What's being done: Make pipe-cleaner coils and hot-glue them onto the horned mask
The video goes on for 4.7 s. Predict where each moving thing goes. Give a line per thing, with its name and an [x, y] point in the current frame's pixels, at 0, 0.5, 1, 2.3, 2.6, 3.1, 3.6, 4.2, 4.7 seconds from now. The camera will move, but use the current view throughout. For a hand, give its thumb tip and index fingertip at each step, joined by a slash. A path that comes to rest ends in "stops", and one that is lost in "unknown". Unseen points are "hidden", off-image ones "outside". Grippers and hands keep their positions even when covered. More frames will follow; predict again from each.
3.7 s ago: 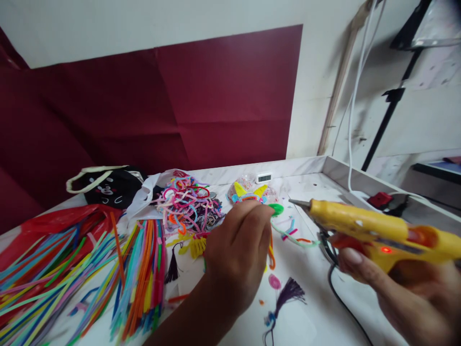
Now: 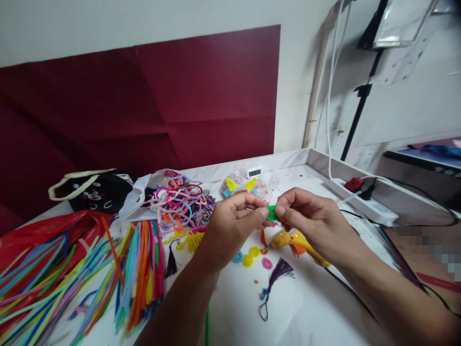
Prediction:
green pipe-cleaner coil: [272, 212] [262, 206] [253, 200] [267, 184] [265, 186] [266, 192] [264, 189] [263, 188] [269, 189]
left hand: [272, 210]/[267, 209] [259, 201]/[258, 206] [253, 195]/[252, 199] [268, 181]/[268, 188] [263, 180]/[264, 188] [264, 186]/[263, 191] [263, 181]/[260, 186] [257, 181]/[255, 186] [265, 183]/[263, 187]
right hand: [274, 208]/[278, 216] [263, 201]/[268, 207] [254, 195]/[259, 200] [271, 178]/[273, 182] [268, 183]/[272, 187] [266, 186]/[270, 190] [265, 185]/[270, 189] [268, 181]/[266, 186] [269, 181]/[272, 191]

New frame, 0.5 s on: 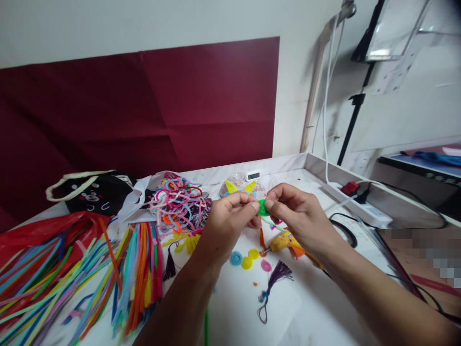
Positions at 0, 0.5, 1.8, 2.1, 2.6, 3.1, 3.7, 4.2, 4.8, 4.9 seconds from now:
green pipe-cleaner coil: [263, 208] [255, 201] [268, 186] [266, 189] [267, 194] [265, 191] [264, 190] [269, 191] [268, 188] [268, 188]
left hand: [260, 203]/[259, 207] [255, 197]/[253, 201] [269, 183]/[269, 191] [264, 182]/[265, 190] [265, 188]/[264, 194] [264, 184]/[261, 188] [258, 184]/[257, 188] [266, 186]/[264, 189] stops
right hand: [264, 203]/[269, 209] [255, 197]/[260, 202] [272, 181]/[274, 185] [269, 185]/[273, 190] [267, 189]/[271, 193] [266, 187]/[270, 191] [269, 183]/[267, 188] [270, 183]/[273, 193] [272, 180]/[274, 189] [272, 180]/[274, 188]

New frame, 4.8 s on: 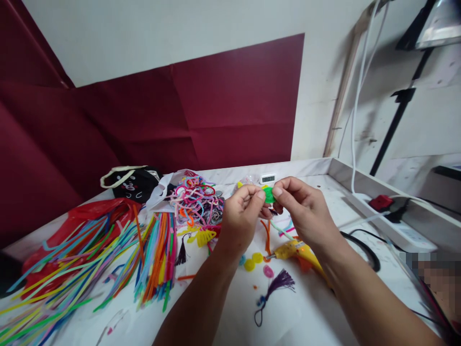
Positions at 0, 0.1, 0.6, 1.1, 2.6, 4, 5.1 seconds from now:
green pipe-cleaner coil: [269, 195] [269, 195] [268, 192] [266, 194] [264, 188] [266, 192] [262, 201]
left hand: [267, 192]/[267, 197] [267, 192]/[267, 197] [266, 189]/[264, 193] [265, 187]/[264, 192] [261, 190]/[256, 186] [269, 195]/[269, 203] [260, 195]/[257, 199]
right hand: [272, 188]/[274, 197] [272, 188]/[275, 196] [273, 193]/[273, 200] [272, 201]/[266, 203] [266, 192]/[268, 198] [272, 187]/[273, 199] [280, 183]/[283, 191]

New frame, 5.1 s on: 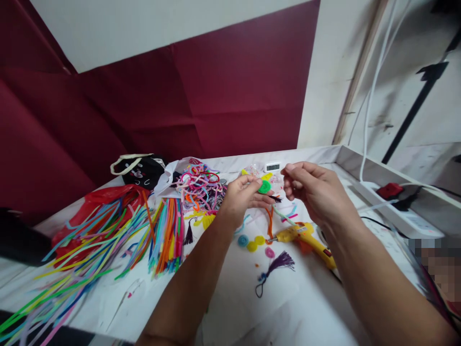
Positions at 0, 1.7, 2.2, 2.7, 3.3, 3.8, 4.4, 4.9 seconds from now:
green pipe-cleaner coil: [264, 187] [238, 252] stops
straight green pipe cleaner: hidden [213, 276] [213, 276] [213, 276] [200, 226] [188, 179] [144, 217] [220, 239]
left hand: [262, 180]/[260, 184] [199, 221]/[201, 232] [192, 225]/[195, 225] [204, 269]/[215, 274] unknown
right hand: [283, 166]/[286, 176] [247, 259]/[253, 270] [265, 297]/[253, 304] [258, 292]/[254, 299] [251, 297]/[252, 300] [252, 309]/[255, 314] [268, 265]/[264, 250] [289, 266]/[282, 258]

